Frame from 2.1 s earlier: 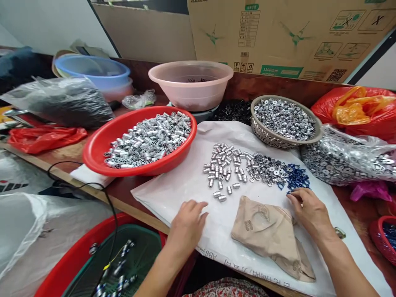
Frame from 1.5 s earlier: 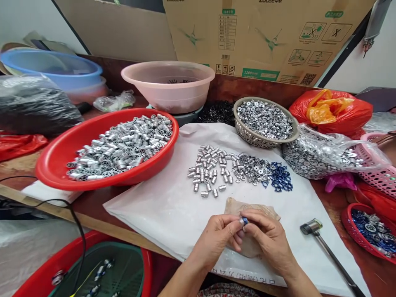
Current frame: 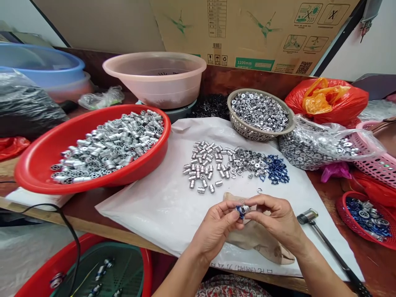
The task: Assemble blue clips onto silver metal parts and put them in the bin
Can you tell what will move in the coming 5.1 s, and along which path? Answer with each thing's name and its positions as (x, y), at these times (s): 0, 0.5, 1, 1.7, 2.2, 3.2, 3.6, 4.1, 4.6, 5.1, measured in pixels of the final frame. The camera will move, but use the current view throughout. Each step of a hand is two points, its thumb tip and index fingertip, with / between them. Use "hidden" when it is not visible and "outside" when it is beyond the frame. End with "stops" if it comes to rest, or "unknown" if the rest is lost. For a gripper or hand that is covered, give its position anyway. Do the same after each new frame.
small hammer: (328, 246) (328, 246) (328, 246) (328, 246) (328, 246) (290, 229) (270, 219) (292, 230) (323, 246) (323, 246)
silver metal cylinder: (239, 212) (237, 213) (237, 207) (243, 211) (243, 213) (243, 211) (241, 212) (215, 221) hidden hidden
blue clip: (241, 212) (239, 214) hidden hidden (237, 211) (239, 213) (238, 213) (211, 228) hidden hidden
silver metal cap: hidden hidden (251, 193) (246, 208) (246, 211) (244, 210) (242, 211) (216, 220) hidden hidden
silver metal cylinder: hidden hidden hidden hidden hidden hidden hidden hidden (211, 190) (237, 206)
blue clip: hidden hidden hidden hidden hidden hidden hidden hidden (260, 182) (241, 205)
left hand: (242, 212)/(244, 207) (240, 207)/(240, 203) (240, 203)/(238, 200) (244, 212)/(242, 206) (246, 214)/(242, 208) (243, 216)/(244, 197) (243, 218)/(244, 198) (210, 225)/(219, 214) (207, 197)/(212, 191) (240, 205)/(244, 209)
right hand: (245, 214)/(242, 206) (240, 217)/(240, 215) (251, 196)/(246, 190) (249, 210)/(246, 202) (249, 214)/(247, 210) (282, 244)/(270, 221) (281, 238)/(273, 216) (277, 192)/(276, 191) (261, 184)/(261, 185) (243, 209)/(238, 200)

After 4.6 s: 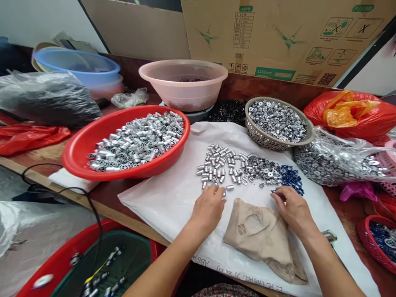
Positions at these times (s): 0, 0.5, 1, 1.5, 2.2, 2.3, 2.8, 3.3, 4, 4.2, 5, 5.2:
small hammer: (330, 237) (330, 237) (330, 237) (330, 237) (330, 237) (330, 237) (330, 237) (330, 237) (330, 237) (330, 237) (278, 230) (275, 234)
silver metal cylinder: (223, 194) (253, 212) (254, 213) (258, 213) (249, 219) (247, 216) (242, 206) (259, 215) (263, 228) (257, 225) (256, 221) (255, 222)
blue clip: (273, 192) (256, 212) (256, 213) (259, 213) (254, 220) (252, 218) hidden hidden (256, 226) (252, 224) (253, 224) (217, 235)
silver metal cap: hidden hidden (262, 183) (261, 215) (258, 221) (255, 219) hidden hidden hidden hidden hidden hidden
silver metal cap: hidden hidden hidden hidden hidden hidden (254, 188) (257, 213) (261, 226) (258, 225) (255, 219) hidden
left hand: (219, 200)/(224, 195) (254, 213)/(257, 217) (255, 214)/(254, 209) (257, 215)/(257, 210) (256, 224)/(255, 217) (253, 221)/(253, 215) (243, 206)/(242, 201) (258, 218)/(255, 211) (265, 233)/(260, 221) (260, 225)/(262, 221) (255, 226)/(259, 207) (254, 226)/(258, 207)
right hand: (274, 194)/(274, 196) (256, 217)/(251, 207) (261, 187)/(257, 183) (262, 220)/(257, 210) (256, 226)/(253, 223) (253, 222)/(250, 223) (252, 189)/(249, 187) (263, 217)/(257, 210) (264, 228)/(257, 222) (283, 239)/(274, 224) (296, 258)/(285, 229) (287, 253)/(279, 226)

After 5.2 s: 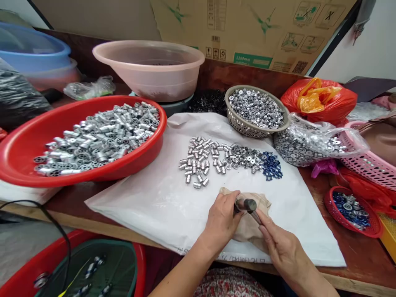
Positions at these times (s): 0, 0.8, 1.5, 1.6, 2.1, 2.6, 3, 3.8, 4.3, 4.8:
small hammer: (255, 214) (284, 223) (311, 231) stops
silver metal cylinder: (237, 206) outside hidden hidden hidden hidden hidden hidden hidden hidden
blue clip: (199, 224) outside hidden hidden hidden hidden hidden hidden hidden hidden
silver metal cylinder: hidden hidden (227, 198) (230, 200) (235, 204) (238, 211) (230, 197) (238, 209) (232, 204) (225, 198)
blue clip: hidden (265, 176) (242, 195) (236, 199) (239, 208) (240, 208) (231, 198) (239, 210) (237, 205) (230, 199)
silver metal cap: hidden hidden hidden hidden hidden hidden (247, 170) (244, 208) (241, 204) (234, 197)
left hand: (238, 211)/(241, 193) (123, 255)/(130, 243) (230, 199)/(231, 198) (236, 201)/(236, 201) (240, 202)/(240, 205) (239, 202)/(242, 211) (233, 197)/(233, 191) (242, 211)/(240, 204) (240, 206)/(239, 200) (231, 198)/(229, 193)
right hand: (267, 230)/(260, 206) (265, 177)/(267, 180) (243, 200)/(241, 190) (238, 204)/(234, 195) (243, 214)/(237, 203) (246, 196)/(241, 191) (247, 176)/(244, 174) (244, 207)/(239, 203) (240, 204)/(236, 201) (234, 199)/(230, 195)

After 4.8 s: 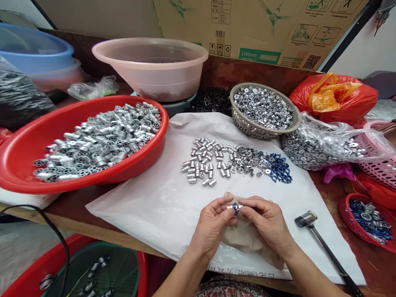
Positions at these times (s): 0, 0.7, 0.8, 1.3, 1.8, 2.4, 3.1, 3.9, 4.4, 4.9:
silver metal cylinder: (231, 207) (221, 195) (231, 201) (237, 209) (239, 212) (241, 219) (245, 201) (249, 211) (250, 214) (248, 218)
blue clip: (236, 208) (222, 196) (232, 202) (238, 210) (241, 214) (247, 221) hidden hidden (241, 216) (241, 218)
silver metal cap: (240, 206) (268, 185) (253, 195) (245, 207) (248, 210) (253, 218) hidden hidden hidden hidden
silver metal cap: hidden hidden hidden hidden hidden hidden (258, 180) (252, 210) (254, 213) (253, 219)
left hand: (237, 208)/(235, 201) (226, 197)/(224, 191) (231, 200)/(230, 194) (240, 210)/(240, 201) (244, 214)/(243, 205) (250, 221)/(248, 212) (250, 202)/(245, 194) (252, 215)/(248, 206) (256, 223)/(247, 211) (255, 222)/(252, 214)
right hand: (240, 208)/(235, 203) (261, 194)/(261, 185) (255, 199)/(252, 190) (246, 211)/(241, 203) (249, 214)/(244, 206) (251, 222)/(246, 216) (257, 183)/(253, 181) (256, 213)/(252, 203) (255, 216)/(252, 207) (261, 227)/(253, 217)

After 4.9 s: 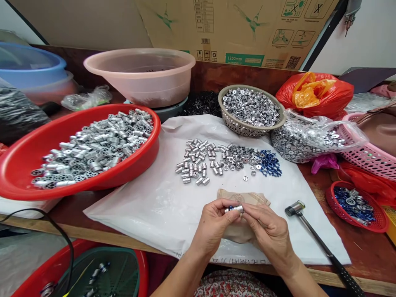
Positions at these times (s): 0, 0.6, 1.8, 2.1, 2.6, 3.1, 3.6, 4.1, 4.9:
small hammer: (314, 237) (268, 217) (311, 234) stops
silver metal cylinder: (237, 210) (237, 209) (120, 275) hidden hidden hidden hidden hidden hidden
silver metal cap: (241, 210) (239, 207) (122, 274) hidden hidden hidden hidden hidden hidden
silver metal cylinder: hidden hidden hidden (189, 185) (226, 202) (233, 205) (232, 219) (227, 203) (222, 208)
blue clip: hidden hidden hidden (263, 175) (232, 202) (236, 210) (236, 213) (229, 201) (225, 209)
left hand: (243, 211)/(240, 206) (236, 215)/(242, 197) (137, 265)/(142, 258) (188, 197)/(193, 193) (229, 204)/(229, 203) (237, 202)/(241, 203) (234, 208)/(237, 220) (228, 201)/(235, 201) (225, 209)/(226, 196)
right hand: (249, 217)/(242, 208) (287, 241)/(276, 224) (264, 174)/(265, 175) (262, 178)/(263, 181) (236, 204)/(231, 196) (243, 213)/(235, 201) (236, 207)/(229, 203) (238, 190)/(230, 178) (230, 215)/(218, 204)

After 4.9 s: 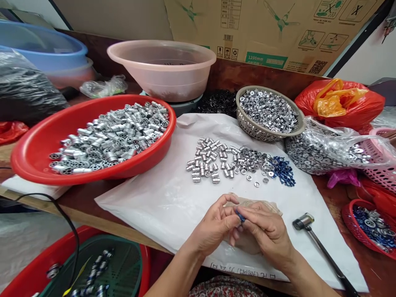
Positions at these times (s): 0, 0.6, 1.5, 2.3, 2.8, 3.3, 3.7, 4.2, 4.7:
silver metal cylinder: (238, 216) (236, 205) (201, 204) (225, 222) (242, 233) (243, 238) (244, 223) (237, 211) (246, 221)
blue clip: (241, 218) (237, 207) (201, 206) (226, 225) (244, 235) (247, 239) (251, 226) (245, 224) (239, 222)
silver metal cap: hidden (248, 193) (243, 196) (240, 216) (249, 233) (251, 239) (255, 224) hidden hidden
silver metal cap: hidden hidden hidden hidden hidden hidden hidden (257, 190) (252, 220)
left hand: (242, 218)/(241, 203) (240, 208)/(242, 198) (201, 209)/(202, 199) (227, 228)/(226, 216) (246, 238)/(242, 224) (251, 241)/(247, 229) (253, 228)/(249, 216) (242, 213)/(242, 201) (253, 226)/(247, 216)
right hand: (246, 225)/(236, 212) (249, 196)/(245, 192) (238, 196)/(233, 195) (239, 221)/(234, 211) (252, 238)/(244, 227) (255, 241)/(246, 231) (253, 229)/(246, 220) (250, 192)/(247, 186) (255, 226)/(250, 215)

